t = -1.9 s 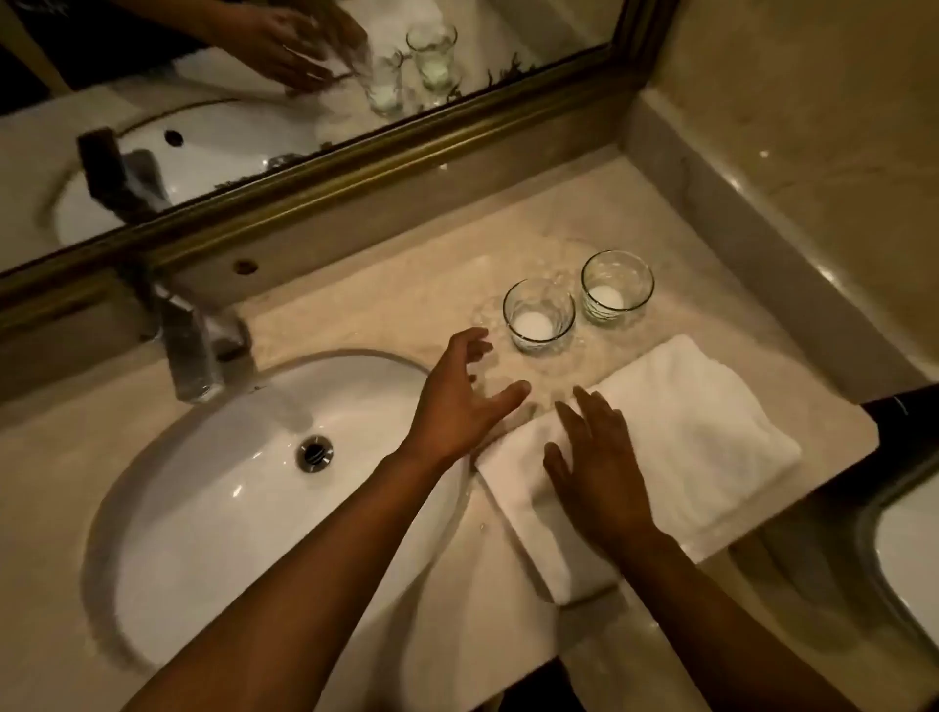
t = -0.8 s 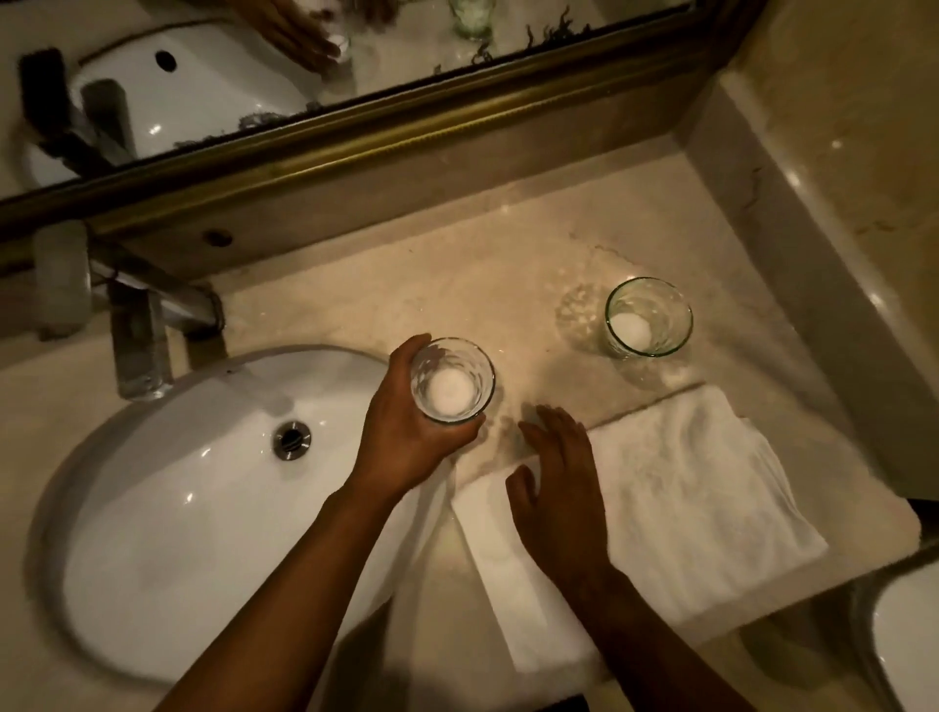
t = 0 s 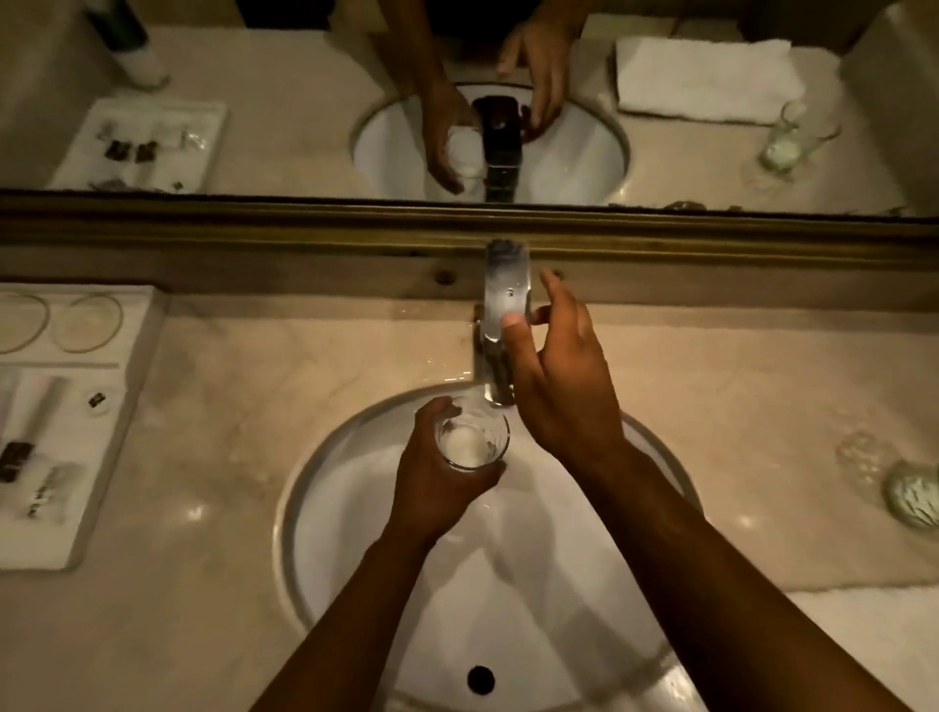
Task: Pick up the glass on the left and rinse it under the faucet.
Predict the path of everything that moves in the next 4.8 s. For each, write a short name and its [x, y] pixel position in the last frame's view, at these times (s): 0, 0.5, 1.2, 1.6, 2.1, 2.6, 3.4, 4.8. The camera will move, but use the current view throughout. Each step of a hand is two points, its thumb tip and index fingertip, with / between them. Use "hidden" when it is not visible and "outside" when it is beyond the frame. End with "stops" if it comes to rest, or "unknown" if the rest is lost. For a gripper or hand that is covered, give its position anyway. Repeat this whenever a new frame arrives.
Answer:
clear drinking glass: [471, 436] [471, 408] [483, 409] [489, 411] [487, 423] [487, 433] [478, 424] [477, 413]
chrome faucet lever: [508, 286] [497, 278] [497, 262] [499, 258] [501, 274] stops
left hand: [510, 470]/[455, 398] [505, 446]/[457, 375] [511, 449]/[468, 383] [528, 449]/[474, 378] [519, 464]/[479, 383] [493, 481]/[496, 389] [476, 410]/[494, 418] [462, 417]/[464, 433]
right hand: [507, 312]/[544, 264] [472, 296]/[523, 227] [468, 274]/[505, 250] [464, 268]/[494, 254] [566, 460]/[535, 438] [507, 472]/[494, 458] [447, 454]/[453, 447] [453, 428]/[458, 430]

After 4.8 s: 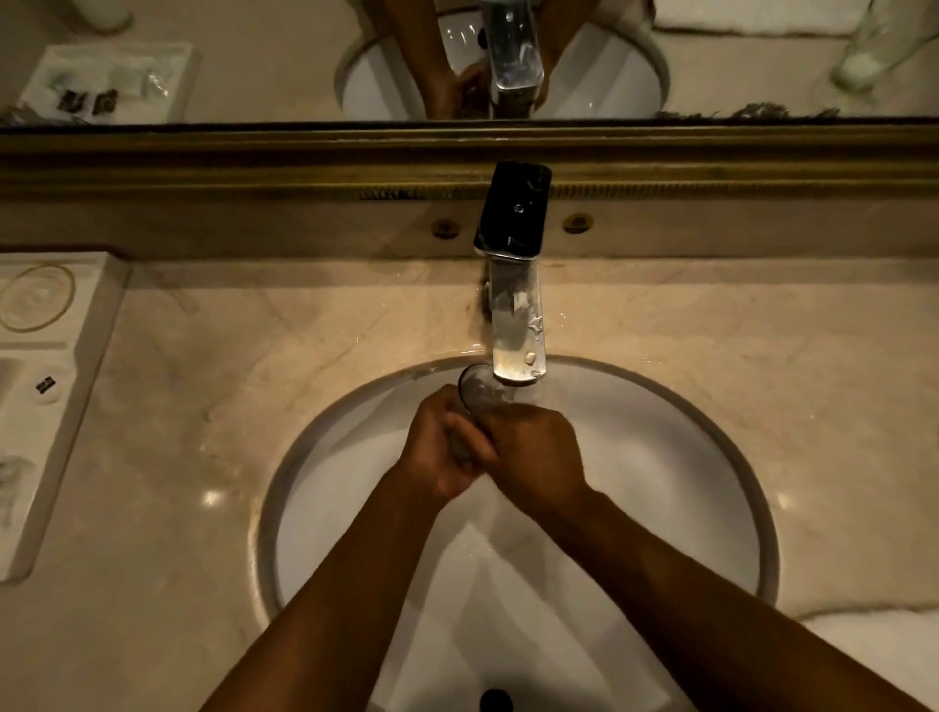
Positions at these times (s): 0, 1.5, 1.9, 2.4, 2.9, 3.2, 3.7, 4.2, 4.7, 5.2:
clear drinking glass: [487, 393] [502, 409] [512, 400] [486, 415] [499, 395] [490, 383] [514, 417] [515, 409] [508, 427] [511, 418]
left hand: [470, 398]/[472, 418] [492, 390]/[508, 415] [480, 381]/[505, 381] [484, 399]/[481, 430] [472, 380]/[501, 380] [474, 377]/[490, 396] [525, 374]/[536, 391] [539, 391]/[522, 361] [519, 380]/[513, 383] [474, 387]/[496, 379]
right hand: [457, 412]/[464, 414] [479, 450]/[479, 433] [476, 380]/[477, 424] [461, 459]/[464, 444] [471, 376]/[471, 416] [459, 402]/[461, 403] [513, 405]/[531, 356] [532, 387]/[503, 382] [521, 393]/[527, 364] [529, 377]/[506, 371]

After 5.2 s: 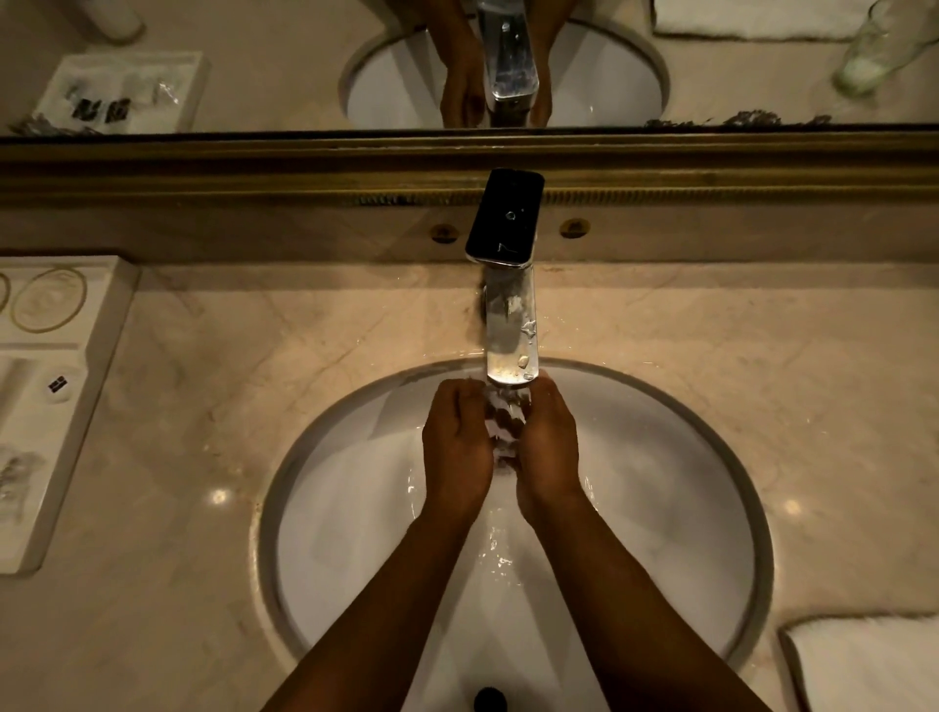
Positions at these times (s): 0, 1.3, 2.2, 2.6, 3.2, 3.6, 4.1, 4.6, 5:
clear drinking glass: [506, 420] [489, 431] [495, 425] [480, 401] [489, 403] [497, 396] [487, 406] [482, 401] [500, 405]
left hand: [470, 389]/[492, 382] [470, 390]/[488, 391] [465, 387]/[486, 387] [459, 367]/[486, 373] [471, 380]/[501, 388] [467, 386]/[493, 391] [472, 381]/[500, 395] [470, 398]/[477, 413] [481, 394]/[504, 404]
right hand: [525, 379]/[503, 373] [484, 387]/[494, 369] [518, 395]/[494, 386] [463, 426]/[474, 381] [455, 444]/[454, 425] [456, 392]/[466, 406] [469, 424]/[471, 429] [455, 441]/[457, 430] [469, 416]/[480, 439]

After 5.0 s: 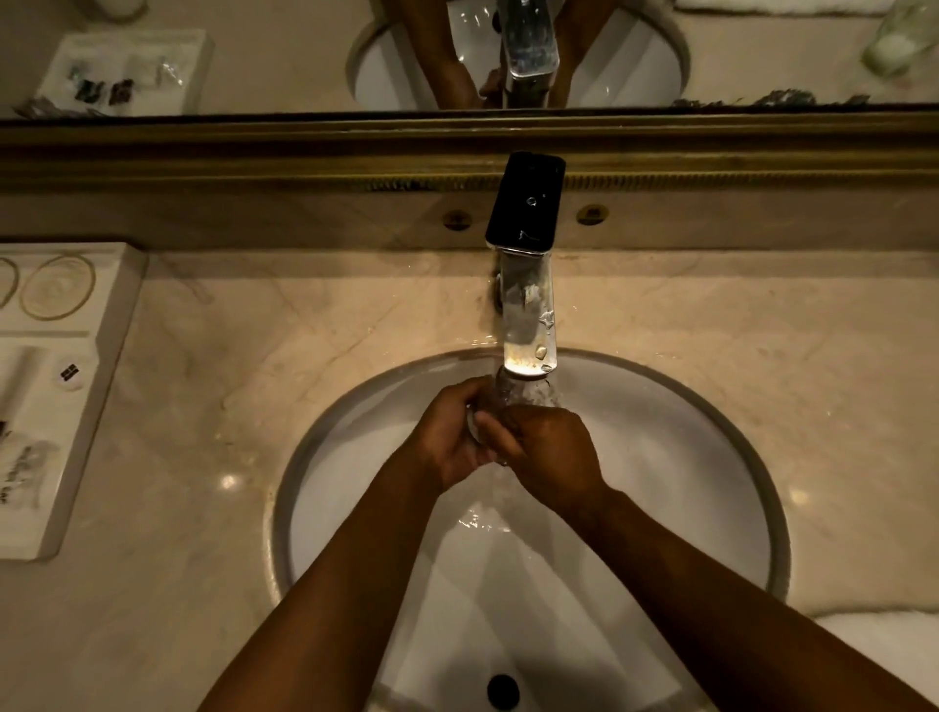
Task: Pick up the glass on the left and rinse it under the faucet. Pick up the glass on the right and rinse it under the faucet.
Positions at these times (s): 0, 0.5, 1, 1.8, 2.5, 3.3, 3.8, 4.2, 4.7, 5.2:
clear drinking glass: [514, 396] [495, 408] [506, 488] [543, 587] [806, 503] [889, 470] [895, 474] stops
green-tinted drinking glass: hidden hidden hidden outside outside outside outside outside [668, 580] [496, 467]
left hand: [494, 384]/[517, 394] [492, 407]/[497, 417] [486, 453]/[518, 477] [548, 582]/[555, 593] [900, 618]/[818, 464] outside/[938, 426] outside/[919, 398] [862, 601]/[821, 533] [680, 680]/[648, 520] [527, 522]/[479, 435]
right hand: [484, 407]/[493, 430] [476, 429]/[478, 420] [499, 490]/[531, 454] [561, 566]/[531, 594] outside outside outside outside [619, 663]/[692, 546] [512, 523]/[531, 459]

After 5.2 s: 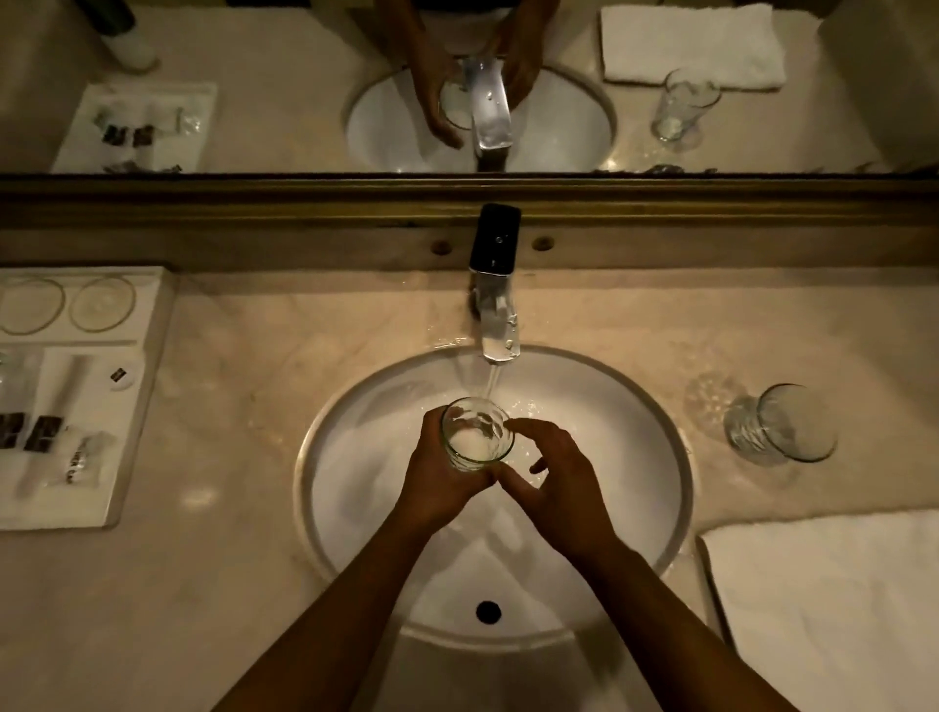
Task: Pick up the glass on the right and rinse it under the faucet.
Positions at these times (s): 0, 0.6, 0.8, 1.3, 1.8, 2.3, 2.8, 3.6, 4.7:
green-tinted drinking glass: [477, 433] [488, 392] [475, 385] [478, 376] [480, 382] [471, 376] [477, 388] [477, 387] [475, 376]
left hand: [501, 473]/[463, 410] [497, 431]/[487, 365] [480, 419]/[488, 361] [467, 359]/[493, 364] [472, 352]/[494, 380] [453, 358]/[468, 357] [466, 359]/[491, 379] [471, 367]/[483, 378] [465, 356]/[491, 377]
right hand: [490, 467]/[503, 422] [510, 429]/[481, 420] [484, 429]/[475, 418] [463, 396]/[462, 402] [468, 399]/[468, 404] [467, 371]/[459, 380] [468, 405]/[460, 400] [467, 386]/[464, 406] [462, 404]/[454, 389]

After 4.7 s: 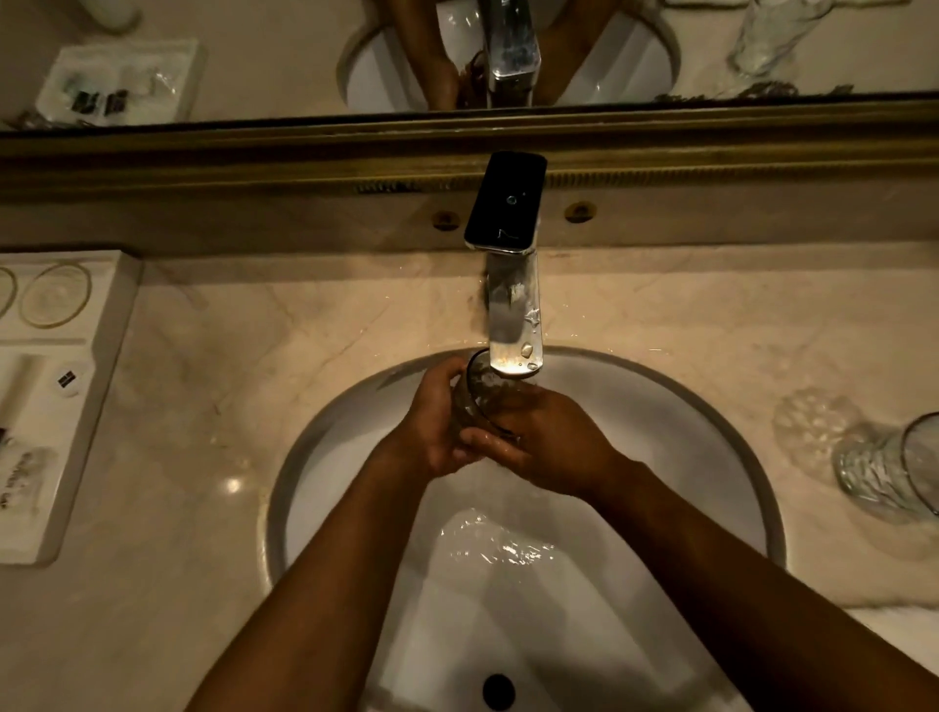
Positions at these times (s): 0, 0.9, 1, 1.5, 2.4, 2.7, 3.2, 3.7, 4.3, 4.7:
green-tinted drinking glass: [487, 389] [493, 411] [492, 410] [501, 397] [505, 407] [496, 413] [496, 401] [500, 414] [504, 434] [518, 424]
left hand: [477, 361]/[509, 390] [487, 393]/[492, 419] [483, 386]/[493, 421] [480, 392]/[495, 405] [493, 395]/[511, 414] [485, 392]/[496, 426] [470, 395]/[505, 403] [486, 393]/[506, 415] [493, 392]/[499, 387] [498, 377]/[502, 381]
right hand: [467, 429]/[460, 405] [478, 455]/[477, 435] [477, 453]/[477, 432] [461, 407]/[467, 425] [465, 443]/[471, 432] [479, 451]/[486, 444] [456, 423]/[466, 410] [504, 461]/[492, 434] [515, 388]/[493, 420] [535, 385]/[503, 400]

